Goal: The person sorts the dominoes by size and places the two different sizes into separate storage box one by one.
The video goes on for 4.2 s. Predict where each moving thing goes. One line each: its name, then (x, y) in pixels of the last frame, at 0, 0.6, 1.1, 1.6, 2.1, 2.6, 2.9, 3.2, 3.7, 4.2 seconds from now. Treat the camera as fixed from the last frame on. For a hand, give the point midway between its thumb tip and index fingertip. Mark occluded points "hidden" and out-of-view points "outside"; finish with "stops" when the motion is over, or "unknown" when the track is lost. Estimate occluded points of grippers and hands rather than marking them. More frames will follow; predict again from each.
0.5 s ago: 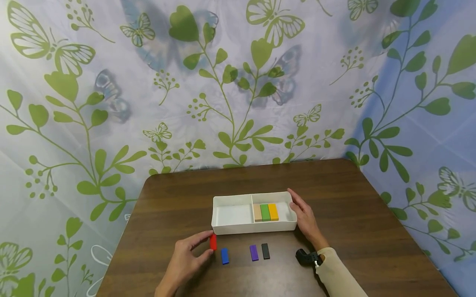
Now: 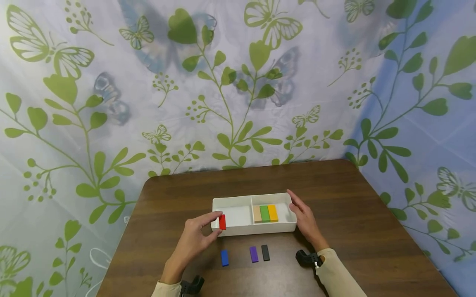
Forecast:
small red domino: (222, 222) (232, 209) (242, 210) (246, 214) stops
left hand: (224, 224) (235, 210) (246, 211) (251, 214) (253, 216) (252, 216) (253, 215) stops

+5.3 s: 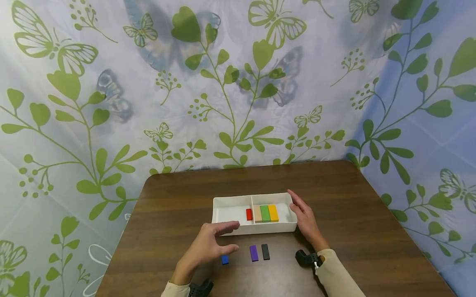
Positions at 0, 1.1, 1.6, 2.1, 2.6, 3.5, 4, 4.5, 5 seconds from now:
small blue domino: (225, 259) (225, 259) (225, 259) (225, 256) (224, 256) (232, 240) (231, 220) (236, 213) (243, 210)
left hand: (243, 237) (226, 253) (227, 254) (228, 255) (229, 254) (234, 240) (235, 221) (241, 214) (247, 211)

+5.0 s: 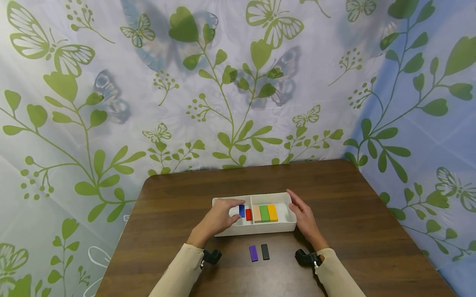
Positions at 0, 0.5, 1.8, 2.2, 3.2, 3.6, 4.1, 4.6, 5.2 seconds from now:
left hand: (246, 211) (249, 212) (250, 216) (252, 213) (257, 211) (258, 216) (259, 230) (258, 242) (254, 246)

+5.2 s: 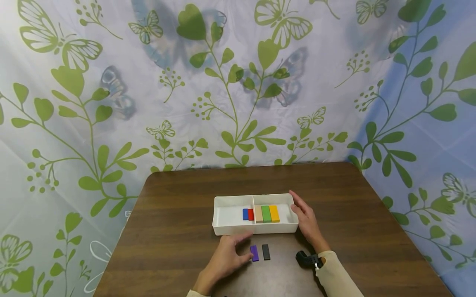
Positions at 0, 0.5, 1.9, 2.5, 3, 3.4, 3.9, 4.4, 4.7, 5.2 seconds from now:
small purple domino: (254, 253) (254, 253) (255, 252) (252, 245) (249, 235) (240, 221) (236, 213) stops
left hand: (256, 246) (258, 250) (259, 250) (255, 246) (251, 236) (243, 222) (240, 213) (243, 211) stops

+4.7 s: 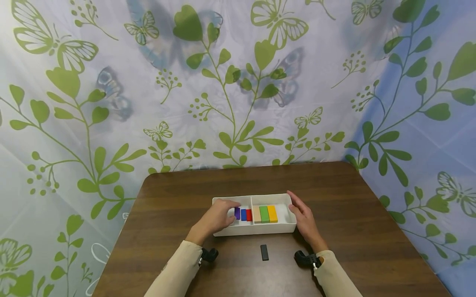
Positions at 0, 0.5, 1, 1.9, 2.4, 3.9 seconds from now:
left hand: (242, 212) (243, 213) (244, 214) (247, 212) (254, 210) (267, 240)

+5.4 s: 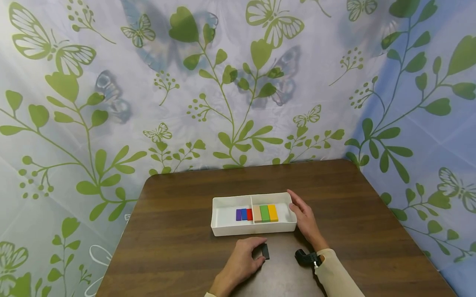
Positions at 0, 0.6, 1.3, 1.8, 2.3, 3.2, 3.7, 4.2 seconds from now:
small black domino: (265, 252) (265, 252) (254, 241) (237, 221) (230, 213) stops
left hand: (270, 250) (269, 250) (258, 241) (240, 222) (234, 213) (238, 211) stops

